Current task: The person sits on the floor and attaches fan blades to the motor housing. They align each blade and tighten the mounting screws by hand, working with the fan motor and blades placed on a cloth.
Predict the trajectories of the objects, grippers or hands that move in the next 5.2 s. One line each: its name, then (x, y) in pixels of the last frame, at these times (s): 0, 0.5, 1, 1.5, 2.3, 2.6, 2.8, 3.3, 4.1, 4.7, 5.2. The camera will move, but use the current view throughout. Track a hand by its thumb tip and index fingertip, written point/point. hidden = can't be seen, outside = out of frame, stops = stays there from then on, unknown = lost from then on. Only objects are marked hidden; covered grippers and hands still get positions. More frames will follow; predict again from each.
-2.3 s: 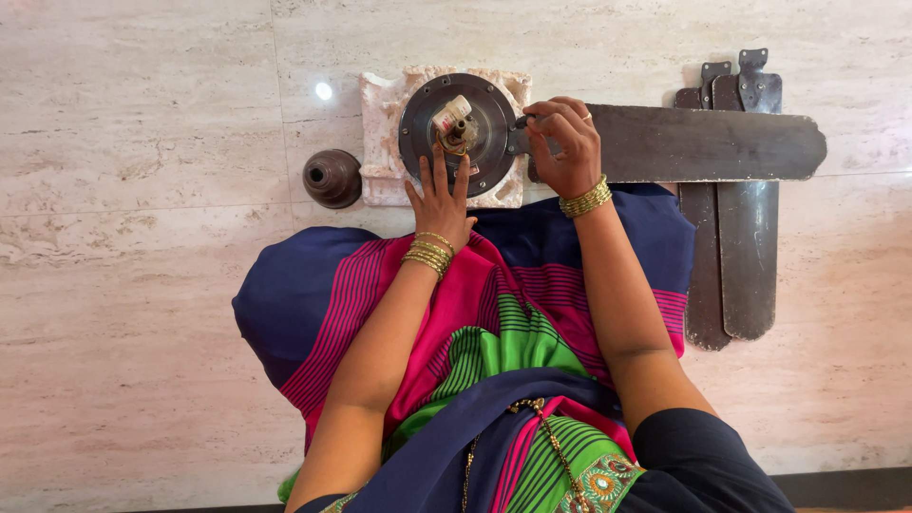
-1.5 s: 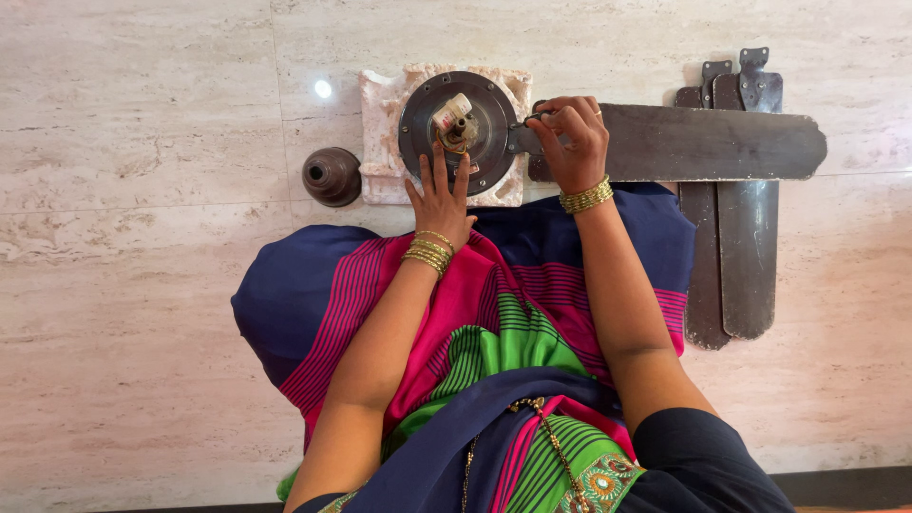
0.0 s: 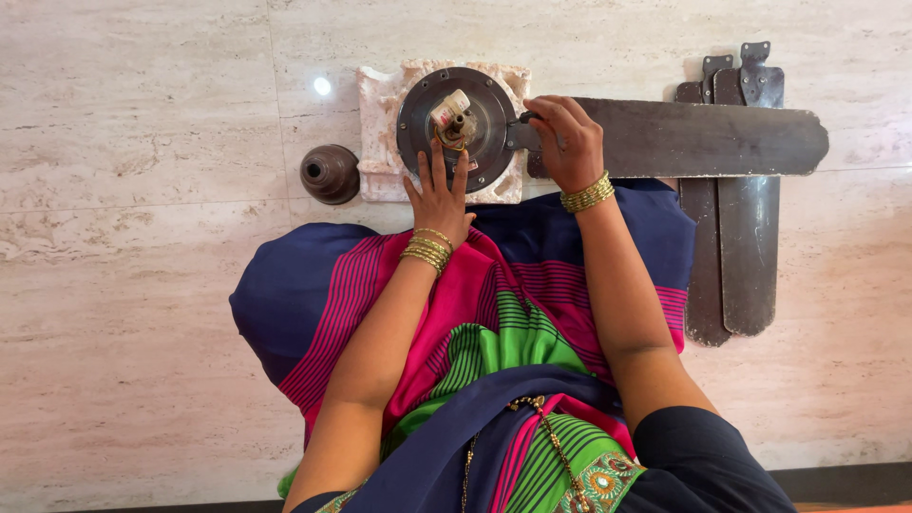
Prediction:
right hand: (532, 115)/(530, 103) (515, 129)/(539, 117) (551, 112)/(551, 91) (547, 106)/(546, 91) (528, 113)/(529, 98) (517, 116)/(540, 106) (537, 114)/(547, 100) (548, 114)/(541, 93) (538, 112)/(538, 88) (542, 108)/(533, 83) (531, 107)/(526, 91)

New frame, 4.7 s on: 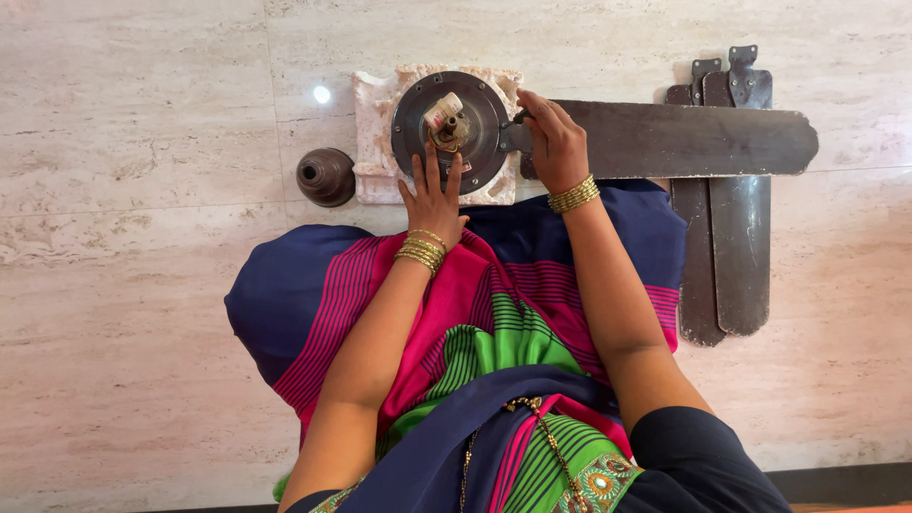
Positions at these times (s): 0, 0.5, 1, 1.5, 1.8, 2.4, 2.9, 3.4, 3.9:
fan motor housing with attached blade: (449, 133) (449, 133) (449, 133) (449, 133) (449, 133) (449, 133) (449, 133) (453, 120) (462, 116)
white foam packing block: (429, 138) (429, 138) (429, 138) (429, 138) (429, 138) (429, 138) (429, 138) (439, 126) (447, 123)
black-handled screwdriver: (522, 115) (515, 115) (510, 119) (497, 133) (520, 127) (548, 187) (513, 201) (514, 184) (522, 163)
left hand: (467, 220)/(457, 153) (468, 220)/(457, 152) (465, 218)/(456, 151) (465, 208)/(458, 144) (462, 202)/(456, 141) (443, 161)/(416, 122) (417, 131)/(344, 113) (427, 125)/(359, 111) (438, 128)/(362, 113)
right hand: (531, 114)/(522, 89) (521, 112)/(515, 97) (515, 116)/(511, 98) (490, 139)/(493, 124) (510, 126)/(512, 117) (562, 154)/(557, 152) (522, 170)/(527, 168) (502, 162)/(515, 151) (506, 143)/(528, 127)

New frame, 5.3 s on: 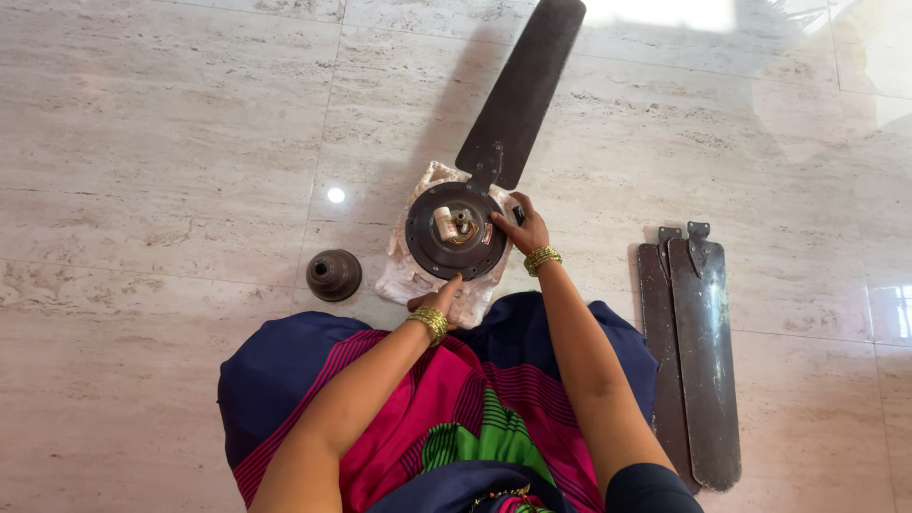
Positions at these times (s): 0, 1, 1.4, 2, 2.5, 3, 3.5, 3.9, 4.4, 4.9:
fan motor housing with attached blade: (456, 231) (460, 218) (462, 217) (464, 223) (477, 232) (479, 218) (476, 218) (464, 215) (455, 215) (454, 212)
white foam packing block: (445, 249) (460, 236) (458, 233) (459, 237) (475, 247) (480, 241) (478, 241) (466, 236) (456, 236) (455, 232)
black-handled screwdriver: (519, 215) (532, 238) (495, 267) (473, 306) (476, 309) (493, 282) (490, 280) (480, 274) stops
left hand: (461, 274)/(445, 300) (438, 269)/(431, 293) (394, 201)/(389, 207) (423, 160)/(407, 150) (477, 164)/(468, 158) (453, 157)/(432, 157) (448, 156)/(428, 148) (435, 166)/(411, 147) (428, 192)/(384, 182) (430, 210)/(390, 205)
right hand: (491, 217)/(511, 194) (506, 233)/(529, 231) (460, 283)/(502, 244) (449, 314)/(453, 285) (457, 319)/(457, 290) (504, 284)/(492, 270) (503, 284)/(490, 269) (492, 281)/(480, 264) stops

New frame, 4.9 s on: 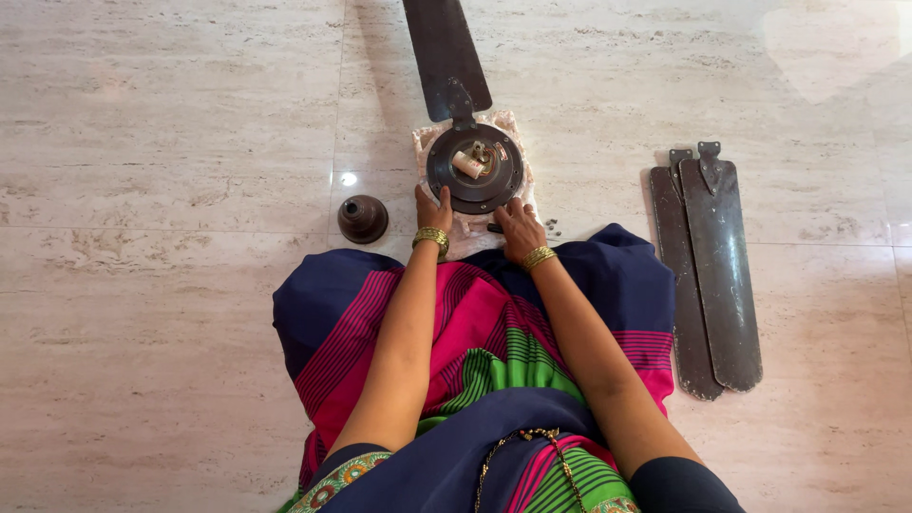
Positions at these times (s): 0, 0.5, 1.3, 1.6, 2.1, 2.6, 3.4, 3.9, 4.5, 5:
black-handled screwdriver: (499, 228) (553, 190) (536, 187) (534, 189) (541, 186) (521, 122) (508, 135) (589, 169) (548, 217) (537, 210)
left hand: (451, 168)/(409, 167) (478, 219)/(416, 192) (454, 258)/(435, 205) (466, 256)/(434, 199) (473, 241)/(423, 188) (510, 277)/(440, 238) (496, 267)/(430, 225) (496, 267)/(428, 224) (450, 232)/(386, 197) (437, 223)/(412, 215)
right hand: (510, 238)/(499, 217) (540, 180)/(544, 175) (523, 179)/(533, 185) (522, 183)/(532, 186) (519, 199)/(531, 178) (508, 115)/(511, 108) (483, 136)/(502, 137) (568, 180)/(582, 177) (534, 240)/(541, 212) (530, 222)/(533, 222)

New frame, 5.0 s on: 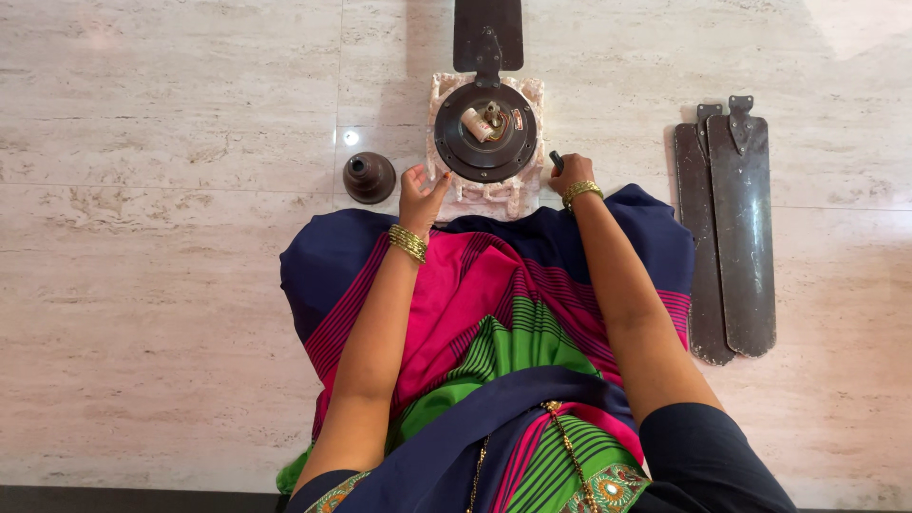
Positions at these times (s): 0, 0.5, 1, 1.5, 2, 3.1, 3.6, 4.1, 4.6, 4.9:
black-handled screwdriver: (557, 161) (556, 162) (540, 172) (534, 174) (678, 129) (744, 265) (741, 265) (737, 264) (732, 227) (730, 223)
left hand: (449, 175)/(422, 164) (430, 161)/(420, 158) (436, 162)/(433, 160) (440, 163)/(437, 160) (439, 164)/(436, 161) (453, 149)/(448, 144) (453, 154)/(447, 149) stops
right hand: (549, 174)/(552, 174) (551, 171)/(552, 172) (531, 191)/(532, 186) (527, 193)/(528, 188) (659, 133)/(666, 132) (699, 279)/(759, 250) (694, 284)/(750, 242) (694, 285)/(750, 242) (682, 236)/(753, 210) (685, 233)/(748, 207)

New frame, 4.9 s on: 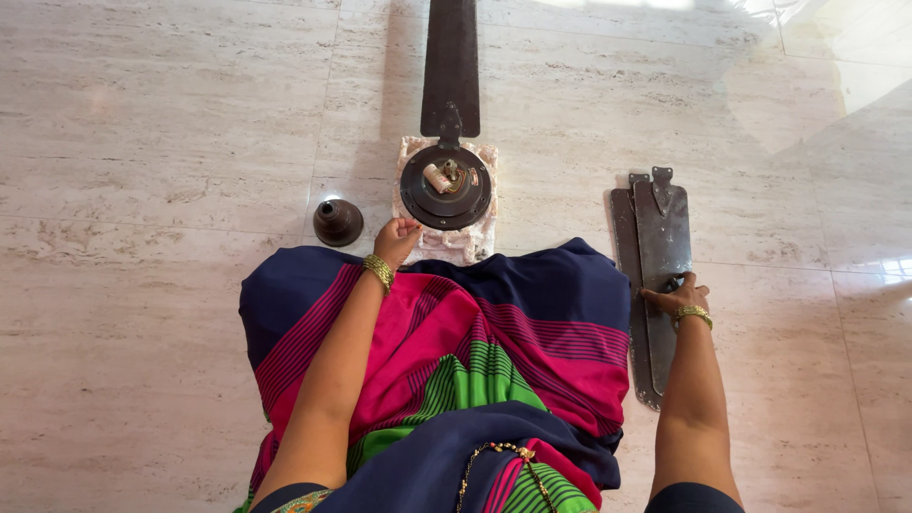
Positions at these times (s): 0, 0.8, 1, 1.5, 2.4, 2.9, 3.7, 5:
black-handled screwdriver: (674, 285) (677, 289) (652, 276) (640, 271) (611, 250) (572, 237) (541, 235) (518, 236)
dark brown fan blade: (665, 281) (667, 273) (653, 280) (641, 281) (636, 283) (610, 287) (609, 288) (579, 260)
left hand: (427, 221)/(421, 215) (433, 225)/(423, 219) (434, 227)/(424, 220) (434, 230)/(424, 223) (447, 253)/(436, 241) (447, 268)/(441, 250) (449, 273)/(443, 258) (449, 279)/(444, 261)
right hand: (637, 294)/(688, 271) (634, 295)/(676, 252) (625, 305)/(658, 260) (623, 298)/(638, 254) (608, 266)/(608, 236) (560, 252)/(574, 212) (539, 264)/(542, 207) (514, 259)/(506, 208)

